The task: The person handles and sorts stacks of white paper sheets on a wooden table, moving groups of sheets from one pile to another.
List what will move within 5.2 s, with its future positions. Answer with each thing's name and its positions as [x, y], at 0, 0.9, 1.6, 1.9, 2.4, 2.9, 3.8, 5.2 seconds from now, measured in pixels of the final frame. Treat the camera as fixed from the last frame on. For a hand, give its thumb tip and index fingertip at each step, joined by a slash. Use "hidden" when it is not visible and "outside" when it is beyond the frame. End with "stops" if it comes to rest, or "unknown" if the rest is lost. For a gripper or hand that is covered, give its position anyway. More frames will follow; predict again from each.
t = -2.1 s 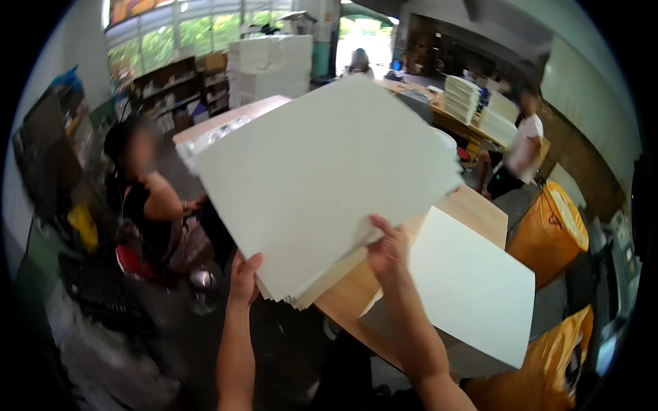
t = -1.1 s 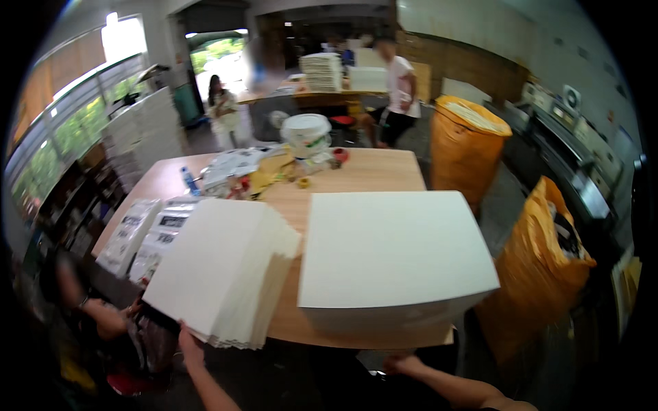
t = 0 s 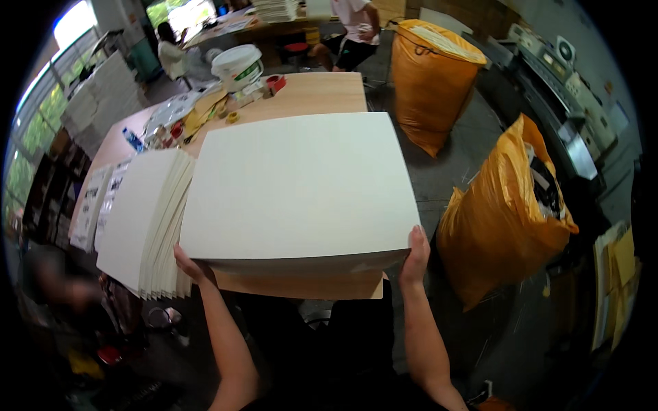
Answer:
left hand: [175, 246]/[186, 234] [154, 265]/[170, 249] [184, 245]/[184, 235] [185, 243]/[188, 232] [174, 249]/[177, 238] [183, 247]/[192, 238] [181, 248]/[188, 238] [172, 245]/[192, 225]
right hand: [418, 228]/[408, 218] [383, 320]/[378, 329] [379, 309]/[377, 315] [379, 310]/[378, 315] [430, 250]/[415, 235] [425, 237]/[404, 225] [430, 233]/[417, 220] [448, 227]/[424, 210]

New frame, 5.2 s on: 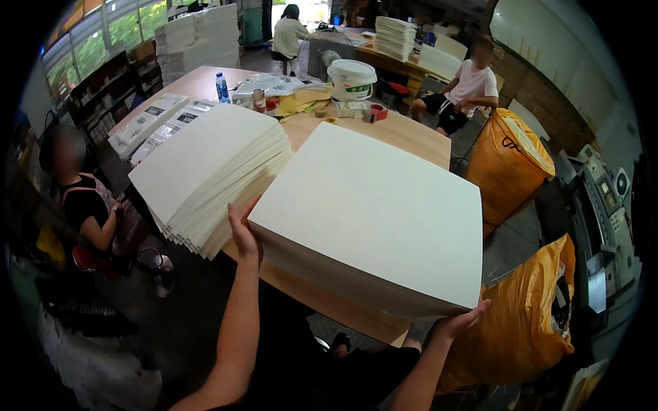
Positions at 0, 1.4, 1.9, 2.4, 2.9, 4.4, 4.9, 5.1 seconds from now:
left hand: [232, 205]/[259, 197] [422, 268]/[430, 268] [426, 288]/[444, 263] [423, 277]/[440, 257] [422, 290]/[441, 268] [414, 290]/[448, 276] [422, 284]/[445, 264] [425, 278]/[448, 256]
right hand: [490, 304]/[475, 283] [474, 297]/[471, 310] [484, 261]/[476, 280] [497, 261]/[481, 279] [491, 261]/[481, 279] [417, 305]/[423, 288] [465, 304]/[465, 307] [465, 296]/[467, 309]

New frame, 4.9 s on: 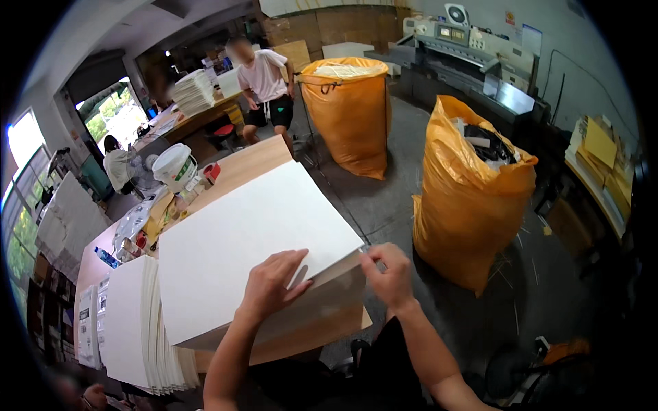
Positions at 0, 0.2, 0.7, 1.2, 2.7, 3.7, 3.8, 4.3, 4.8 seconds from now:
bundle of white paper sheets: [253, 250] [248, 248] [243, 252] [238, 250] [243, 249] [242, 252] [247, 248] [249, 248] [241, 248]
left hand: [308, 282]/[306, 253] [304, 277]/[301, 246] [302, 275]/[306, 257] [308, 286]/[304, 259] [308, 283]/[307, 261] [309, 282]/[313, 261] [311, 285]/[321, 265] [312, 278]/[308, 243] [305, 271]/[315, 259]
right hand: [360, 262]/[366, 262] [356, 254]/[374, 259] [332, 223]/[343, 242] [334, 220]/[344, 242] [334, 223]/[341, 244] [332, 276]/[336, 266] [328, 293]/[322, 274] [354, 262]/[363, 263] [339, 229]/[347, 248]

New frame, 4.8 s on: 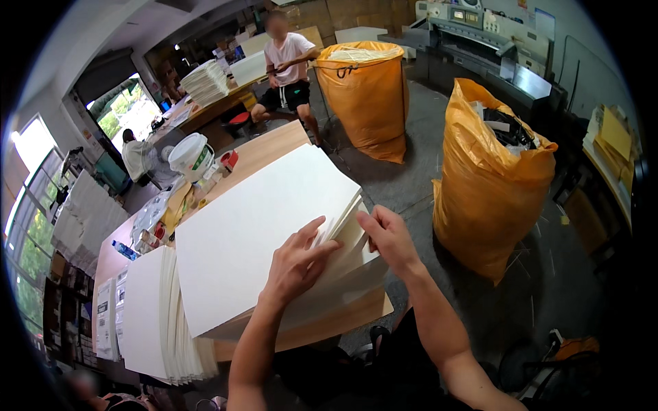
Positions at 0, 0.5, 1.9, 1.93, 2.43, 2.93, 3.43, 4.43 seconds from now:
bundle of white paper sheets: [262, 234] [262, 231] [261, 235] [261, 235] [262, 234] [262, 234] [245, 243] [254, 261]
left hand: [328, 256]/[339, 243] [336, 271]/[337, 241] [330, 260]/[338, 244] [332, 263]/[339, 245] [325, 255]/[337, 241] [336, 268]/[340, 245] [344, 260]/[351, 231] [219, 334]/[232, 321]
right hand: [363, 213]/[372, 232] [365, 211]/[371, 230] [364, 212]/[372, 231] [364, 211]/[372, 230] [366, 214]/[372, 233] [382, 214]/[386, 231] [352, 286]/[348, 257] [353, 282]/[360, 240]

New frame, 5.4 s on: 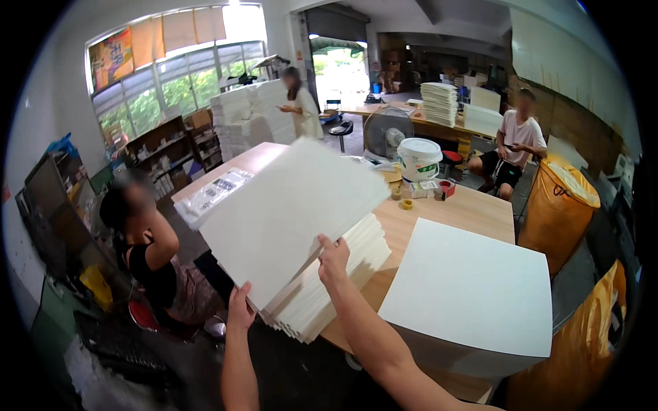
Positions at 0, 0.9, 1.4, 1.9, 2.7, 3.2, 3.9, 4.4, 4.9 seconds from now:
bundle of white paper sheets: [293, 218] [303, 238] stops
left hand: [248, 284]/[251, 275] [363, 310]/[365, 294] [508, 335]/[516, 328] [509, 353]/[523, 329] [510, 352]/[525, 332] [515, 344]/[529, 329] [511, 349]/[530, 332] [506, 353]/[534, 336] [515, 340]/[531, 323]
right hand: [320, 237]/[328, 235] [516, 386]/[510, 393] [548, 340]/[542, 356] [559, 320]/[553, 336] [559, 317]/[555, 333] [562, 315]/[556, 332] [562, 318]/[556, 333] [505, 366]/[510, 350] [545, 347]/[545, 358]

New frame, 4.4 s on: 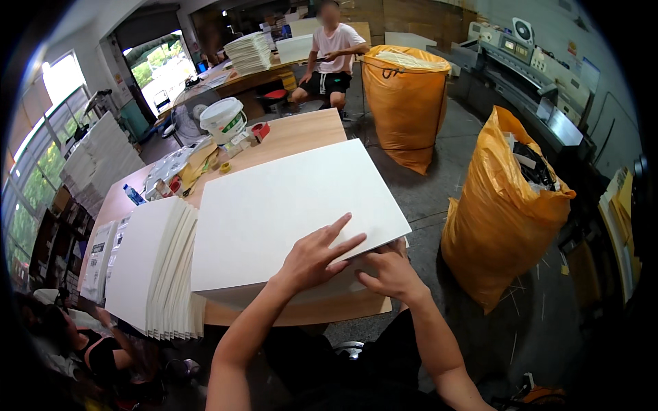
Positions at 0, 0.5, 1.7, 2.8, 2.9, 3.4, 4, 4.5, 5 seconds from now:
left hand: [346, 263]/[362, 234] [347, 246]/[352, 221] [341, 241]/[352, 227] [345, 249]/[350, 232] [342, 243]/[350, 229] [348, 257]/[353, 233] [350, 250]/[359, 220] [346, 241]/[365, 231] [355, 259]/[359, 232]
right hand: [360, 275]/[356, 255] [401, 234]/[414, 244] [385, 204]/[388, 224] [388, 206]/[394, 226] [387, 206]/[394, 226] [394, 228]/[399, 235] [376, 257]/[378, 249] [390, 213]/[395, 231] [393, 207]/[395, 226]

